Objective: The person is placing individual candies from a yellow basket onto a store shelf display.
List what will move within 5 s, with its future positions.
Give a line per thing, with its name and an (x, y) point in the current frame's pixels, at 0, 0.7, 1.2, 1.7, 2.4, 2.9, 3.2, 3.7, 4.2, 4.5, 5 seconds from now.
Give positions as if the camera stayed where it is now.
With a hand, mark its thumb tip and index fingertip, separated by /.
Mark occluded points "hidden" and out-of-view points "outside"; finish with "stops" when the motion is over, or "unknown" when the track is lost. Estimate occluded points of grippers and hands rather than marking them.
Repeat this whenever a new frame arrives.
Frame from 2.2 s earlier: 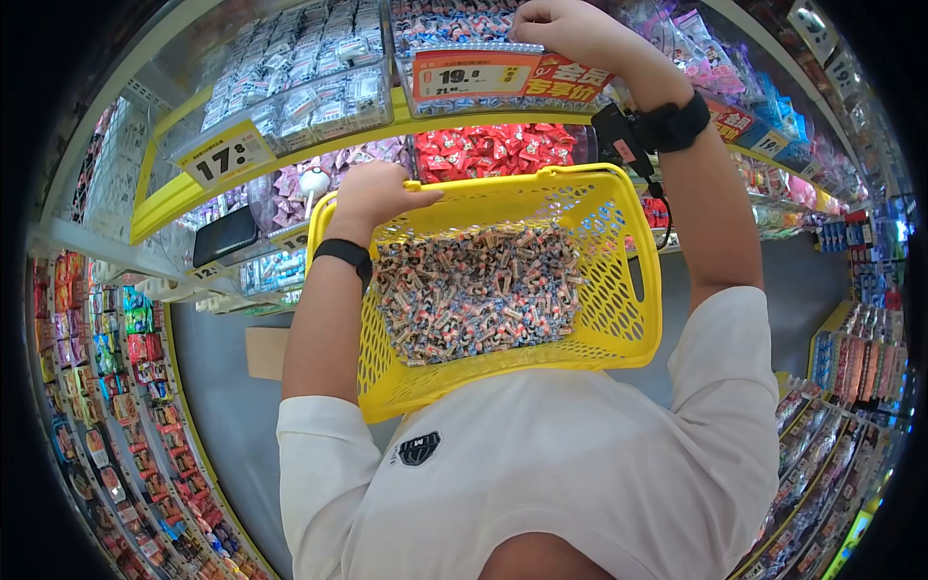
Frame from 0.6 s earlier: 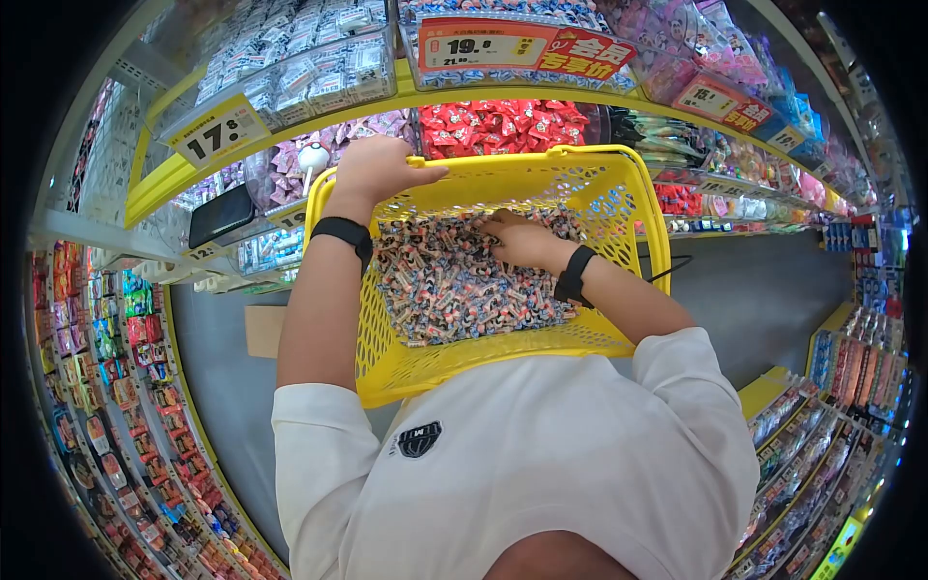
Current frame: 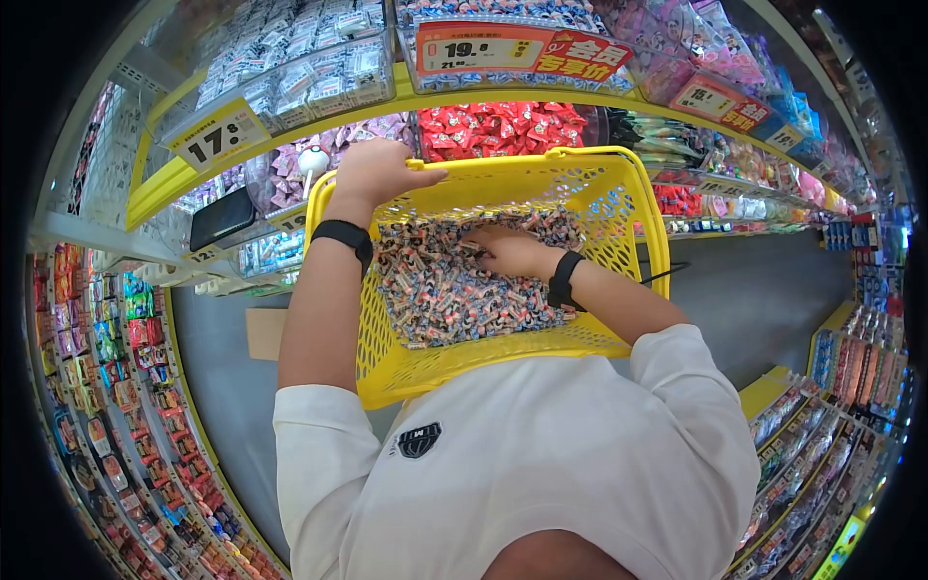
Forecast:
blue-and-white wrapped candies: hidden (475, 236) (522, 164) outside hidden hidden hidden hidden hidden hidden hidden
right hand: (483, 263)/(464, 239) (476, 247)/(475, 236) (510, 176)/(511, 157) outside (556, 25)/(557, 19) (566, 28)/(566, 17) (561, 29)/(560, 25) (545, 29)/(546, 29) (559, 22)/(561, 23) (563, 34)/(566, 27) (553, 26)/(554, 25)

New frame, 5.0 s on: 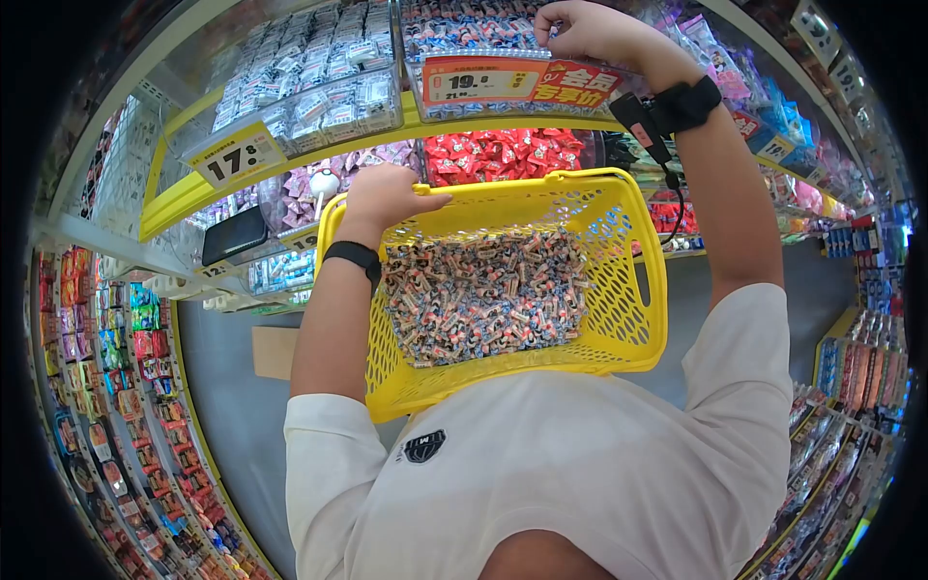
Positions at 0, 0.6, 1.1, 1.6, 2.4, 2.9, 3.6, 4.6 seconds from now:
right hand: (548, 55)/(549, 54) (545, 44)/(546, 44) (568, 124)/(575, 118) (518, 244)/(518, 238) (527, 256)/(512, 242) (526, 252)/(520, 245) (573, 84)/(564, 73) (564, 74)/(561, 65)

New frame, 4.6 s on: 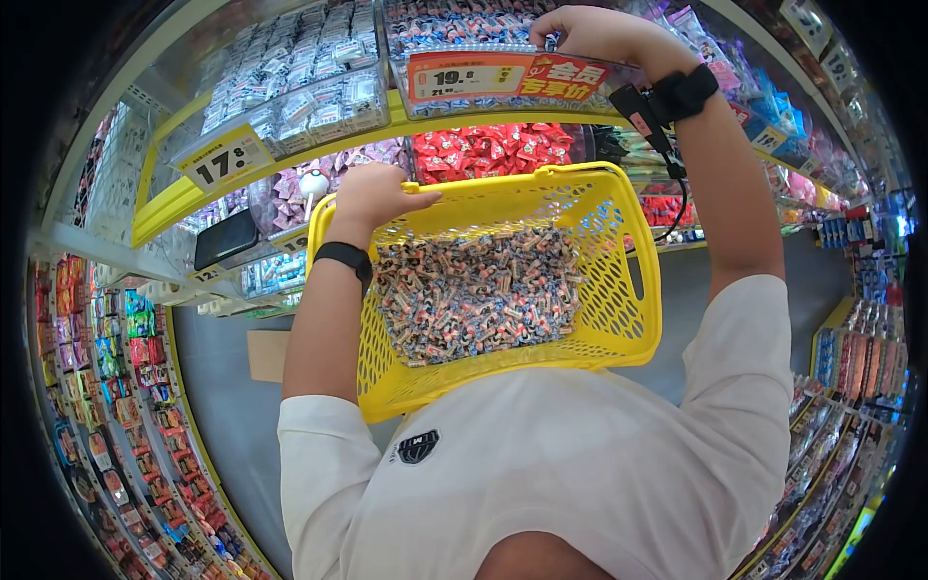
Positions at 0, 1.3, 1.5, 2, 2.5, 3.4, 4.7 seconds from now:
right hand: (551, 68)/(548, 58) (504, 236)/(507, 232) (495, 259)/(497, 253) (492, 274)/(486, 264) (490, 263)/(482, 259) (554, 88)/(554, 77) (560, 61)/(549, 48)

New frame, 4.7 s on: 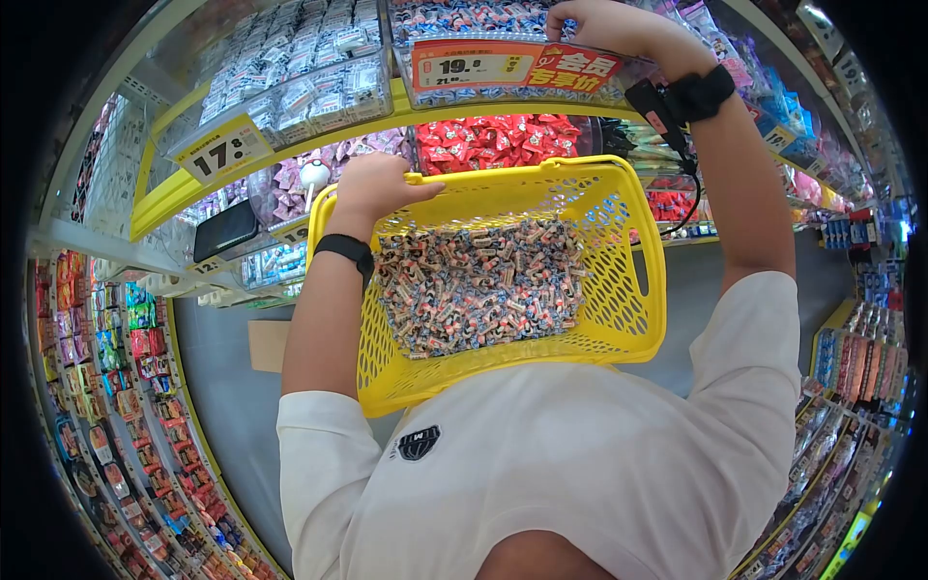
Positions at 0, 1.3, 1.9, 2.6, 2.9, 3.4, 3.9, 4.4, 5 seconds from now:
blue-and-white wrapped candies: hidden hidden hidden (510, 189) (603, 52) (582, 27) hidden hidden hidden
right hand: (570, 52)/(558, 38) (517, 230)/(519, 228) (535, 238)/(530, 234) (513, 204)/(502, 190) (595, 37)/(587, 32) (588, 31)/(576, 27) (582, 51)/(578, 45) (586, 17)/(589, 14) (538, 215)/(537, 212)

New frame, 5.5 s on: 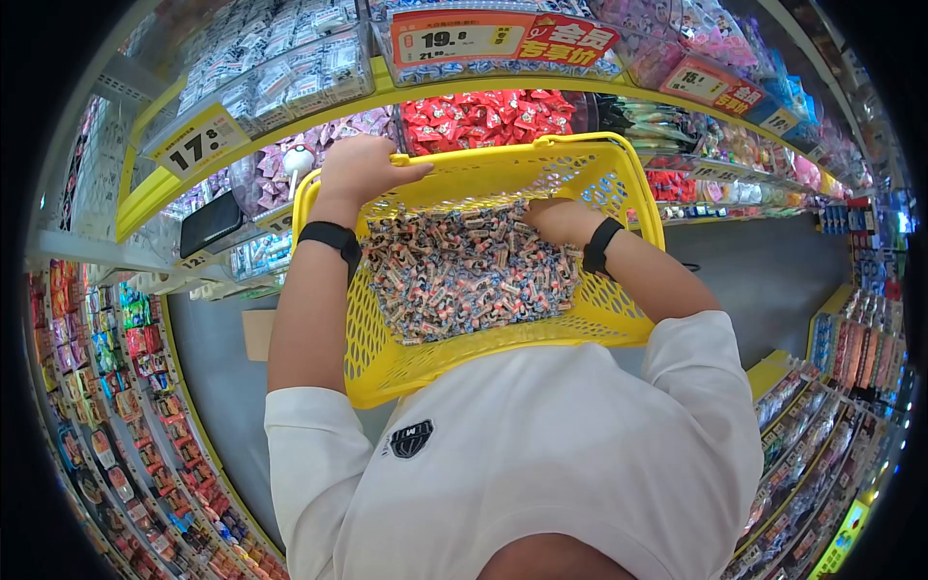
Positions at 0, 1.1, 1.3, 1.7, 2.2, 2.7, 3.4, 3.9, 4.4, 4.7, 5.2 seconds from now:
blue-and-white wrapped candies: hidden (570, 135) (614, 66) hidden hidden hidden hidden hidden hidden hidden hidden
right hand: (546, 228)/(535, 223) (563, 123)/(552, 109) (611, 56)/(604, 47) outside (572, 9)/(587, 16) (565, 7)/(572, 13) (556, 5)/(560, 7) (552, 12)/(552, 17) outside (530, 6)/(525, 12) outside

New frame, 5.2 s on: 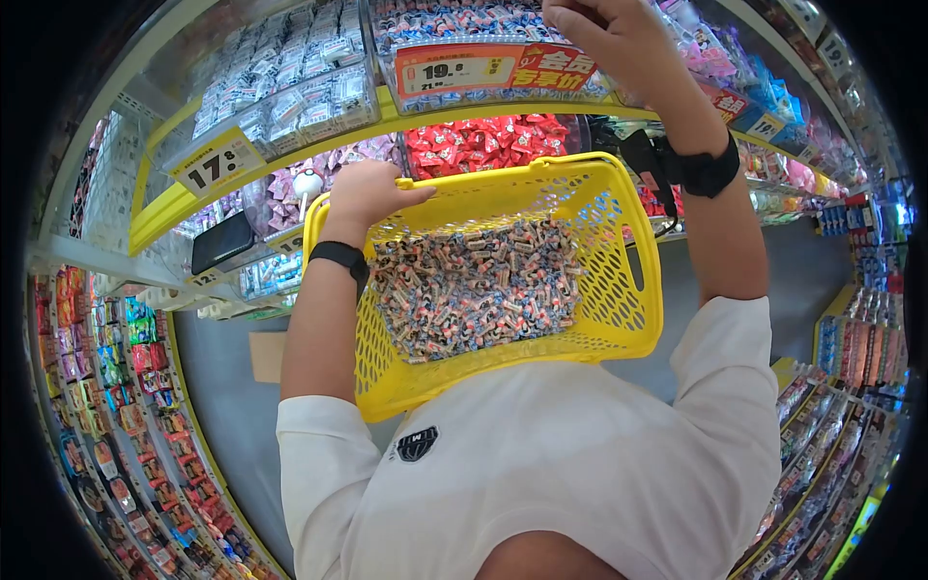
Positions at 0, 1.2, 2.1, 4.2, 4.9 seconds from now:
right hand: (553, 23)/(549, 25) (488, 270)/(483, 267) (546, 147)/(534, 137) (557, 16)/(571, 19) (506, 204)/(513, 200)

